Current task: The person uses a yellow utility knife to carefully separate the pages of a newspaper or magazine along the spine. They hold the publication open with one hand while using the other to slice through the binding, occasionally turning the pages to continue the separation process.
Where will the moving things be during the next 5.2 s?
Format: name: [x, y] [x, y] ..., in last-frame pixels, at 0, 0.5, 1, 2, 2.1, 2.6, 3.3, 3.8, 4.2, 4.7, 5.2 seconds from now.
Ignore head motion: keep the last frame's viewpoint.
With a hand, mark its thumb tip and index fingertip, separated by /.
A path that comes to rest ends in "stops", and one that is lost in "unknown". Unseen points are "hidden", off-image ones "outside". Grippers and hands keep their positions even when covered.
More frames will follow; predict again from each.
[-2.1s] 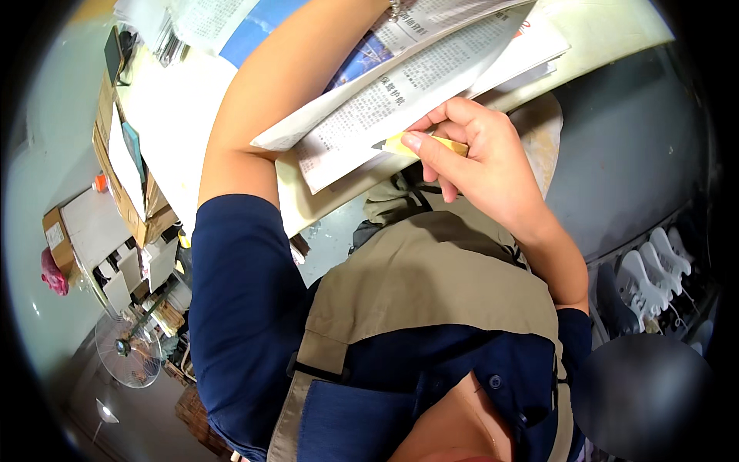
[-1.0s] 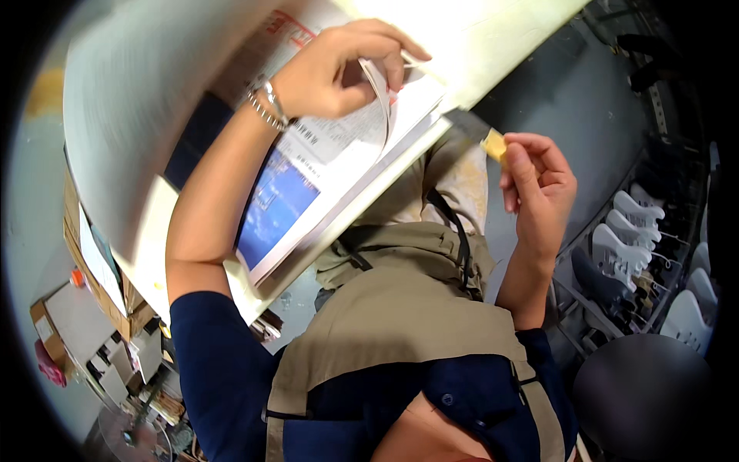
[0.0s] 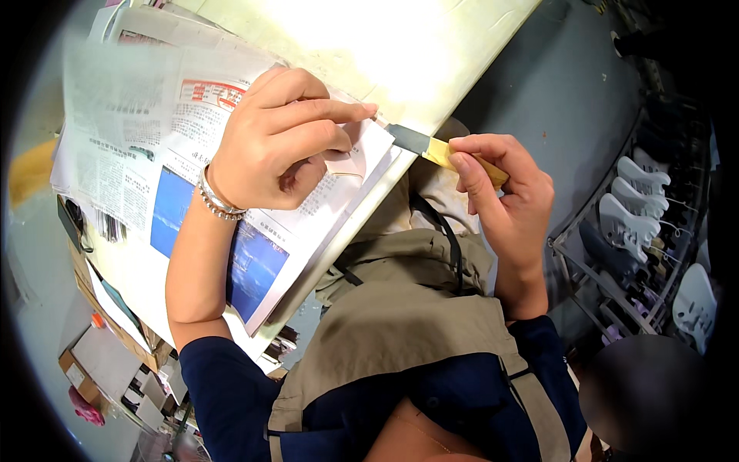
yellow-handled utility knife: [442, 154] [459, 142] [458, 145] [458, 147] [457, 147] [432, 110] [378, 190] [303, 287] [295, 328] [466, 149] [431, 166]
newspaper with blue photo: [219, 173] [217, 174] [217, 174] [217, 174] [216, 176] [219, 175] [231, 206] [244, 220] [250, 213] [221, 185] [221, 170]
left hand: [296, 152]/[326, 144] [299, 148]/[328, 140] [293, 149]/[330, 141] [294, 151]/[327, 140] [294, 151]/[328, 141] [300, 148]/[334, 139] [320, 130]/[315, 130] [327, 86]/[323, 94] [327, 87]/[327, 97] [297, 155]/[323, 141] [298, 166]/[325, 145]
right hand: [454, 154]/[456, 147] [473, 147]/[473, 140] [475, 147]/[476, 139] [472, 148]/[473, 140] [471, 147]/[471, 139] [439, 96]/[434, 100] [380, 179]/[382, 183] [302, 285]/[307, 280] [298, 327]/[299, 321] [480, 151]/[478, 141] [445, 167]/[445, 154]

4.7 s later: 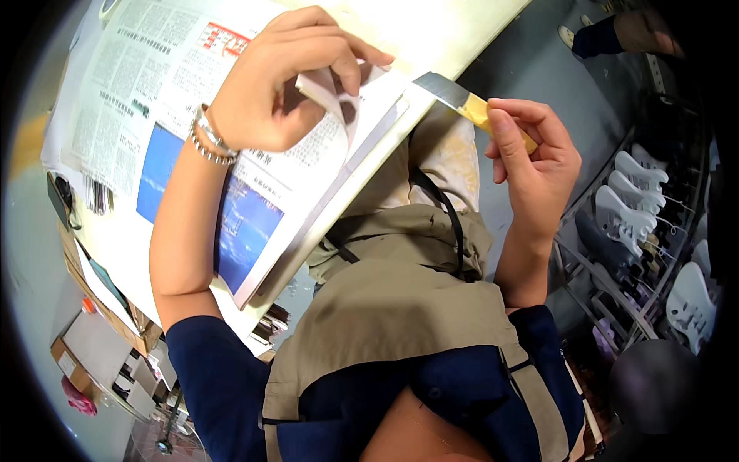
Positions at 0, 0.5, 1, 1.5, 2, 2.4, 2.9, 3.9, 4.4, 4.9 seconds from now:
yellow-handled utility knife: [476, 111] [441, 125] [460, 110] [466, 101] [463, 113] [461, 110] [457, 58] [420, 54] stops
newspaper with blue photo: [214, 139] [214, 122] [217, 115] [209, 117] [214, 110] [216, 108] [215, 107] [206, 105] stops
left hand: [298, 109]/[326, 95] [298, 121]/[329, 99] [290, 109]/[327, 93] [291, 116]/[329, 98] [300, 121]/[315, 104] [304, 105]/[318, 104] [312, 106]/[324, 103] [306, 116]/[324, 97] [303, 119]/[321, 94] [309, 119]/[324, 94]
right hand: [491, 112]/[488, 105] [455, 126]/[455, 113] [473, 112]/[474, 105] [479, 109]/[479, 102] [475, 118]/[478, 107] [476, 115]/[479, 105] [440, 113]/[444, 85] [369, 105]/[388, 97] stops

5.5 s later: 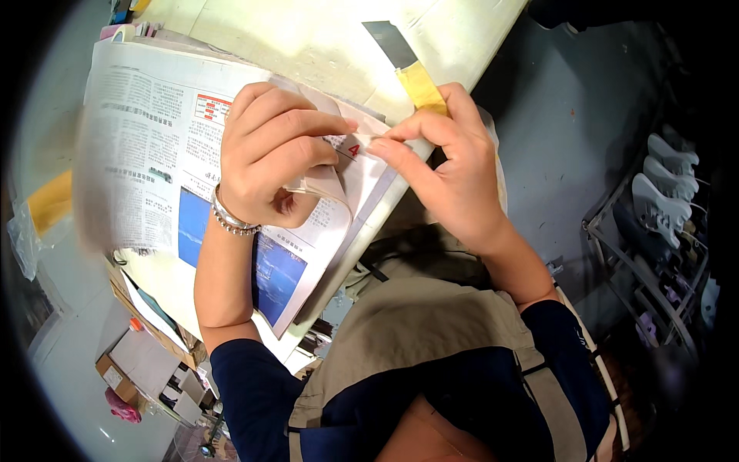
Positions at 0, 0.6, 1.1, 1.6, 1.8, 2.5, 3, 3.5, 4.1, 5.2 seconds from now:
yellow-handled utility knife: [419, 85] [461, 89] [421, 87] [416, 105] [421, 108] [328, 271] [331, 313] [484, 149] [456, 139] [463, 137]
newspaper with blue photo: [219, 179] [232, 187] [230, 191] [235, 197] [233, 201] [260, 229] [257, 232] [237, 207] [235, 186] [232, 188]
left hand: [313, 172]/[319, 156] [317, 180]/[337, 150] [312, 174]/[344, 147] [313, 165]/[347, 144] [314, 162]/[349, 144] [299, 75]/[302, 75] [288, 92]/[299, 67] [307, 161]/[322, 149] [306, 169]/[318, 160] [303, 170]/[319, 159]
right hand: [380, 147]/[394, 137] [482, 68]/[471, 66] [417, 61]/[418, 69] [417, 82]/[412, 90] [421, 87]/[417, 93] [329, 262]/[332, 257] [334, 303]/[333, 299] [514, 143]/[503, 133] [484, 134]/[481, 124] [492, 135]/[491, 124]

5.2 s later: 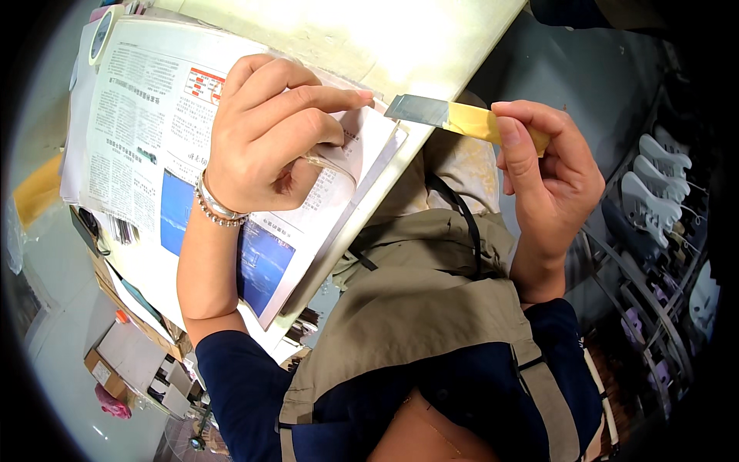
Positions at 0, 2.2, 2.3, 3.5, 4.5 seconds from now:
yellow-handled utility knife: [466, 120] [424, 87] [432, 85] [440, 80] [432, 77]
newspaper with blue photo: [217, 167] [219, 173] stops
left hand: [294, 150]/[312, 137] [297, 147]/[318, 131] [298, 146]/[320, 129] [306, 136]/[333, 118] [308, 132]/[333, 124]
right hand: [497, 119]/[497, 108] [436, 59]/[434, 69] [442, 58]/[440, 68] [446, 50]/[447, 65] [446, 45]/[445, 57]

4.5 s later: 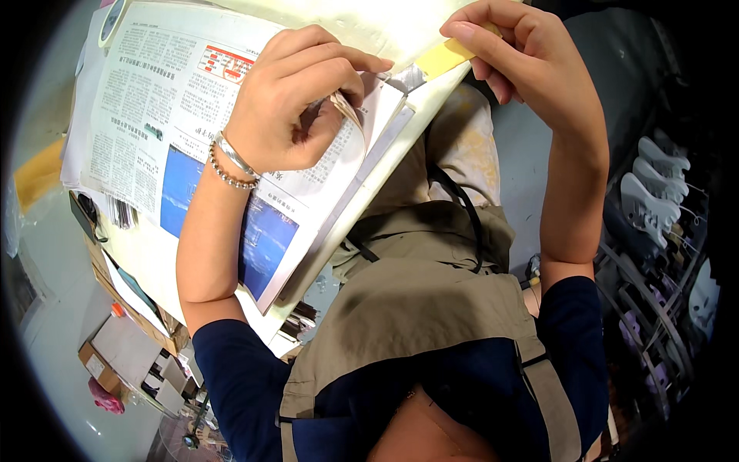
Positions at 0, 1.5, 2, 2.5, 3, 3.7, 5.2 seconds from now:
yellow-handled utility knife: [438, 60] [387, 129] [309, 256] [367, 246] [473, 96] [467, 99] [492, 86]
newspaper with blue photo: [225, 150] [243, 177] [246, 198] [246, 185] [230, 155] [227, 146] [225, 145]
left hand: [316, 110]/[343, 101] [309, 91]/[333, 84] [319, 31]/[312, 29] [319, 56]/[327, 43] [302, 119]/[328, 108] [303, 127]/[329, 114] [307, 125]/[330, 106]
right hand: [451, 30]/[450, 42] [396, 111]/[394, 113] [312, 244]/[314, 245] [381, 231]/[375, 224] [506, 98]/[500, 87] [492, 103]/[492, 91] [524, 99]/[517, 82]

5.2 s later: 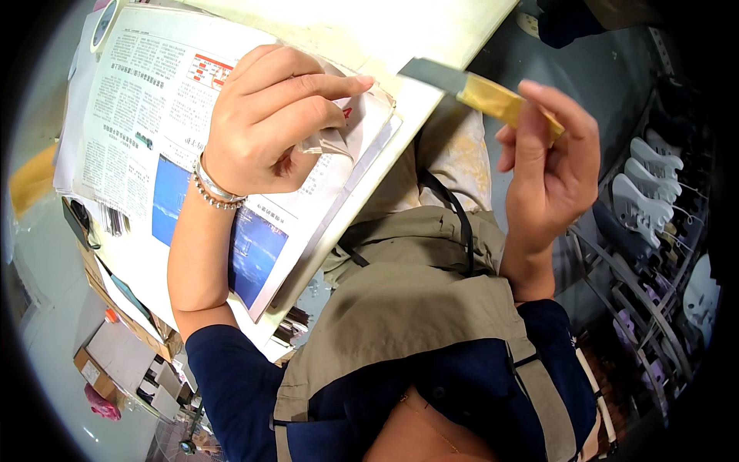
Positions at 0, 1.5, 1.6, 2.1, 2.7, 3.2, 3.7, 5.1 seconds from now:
yellow-handled utility knife: [483, 95] [386, 53] [419, 47] [440, 69] [438, 53] [432, 71] [394, 132] [465, 85]
newspaper with blue photo: [214, 156] [209, 154] [209, 155] [212, 155] [213, 157] [213, 155] [214, 169] [220, 183]
left hand: [296, 134]/[319, 115] [309, 122]/[328, 109] [307, 124]/[330, 110] [307, 123]/[321, 111] [306, 125]/[324, 109] [308, 125]/[329, 106] [302, 127]/[319, 111] [304, 83]/[306, 92]
right hand: [515, 108]/[508, 91] [364, 102]/[392, 101] [398, 94]/[430, 95] [455, 52]/[483, 99] [431, 12]/[512, 77] [422, 35]/[494, 87] [381, 109]/[475, 139] [522, 108]/[494, 162]

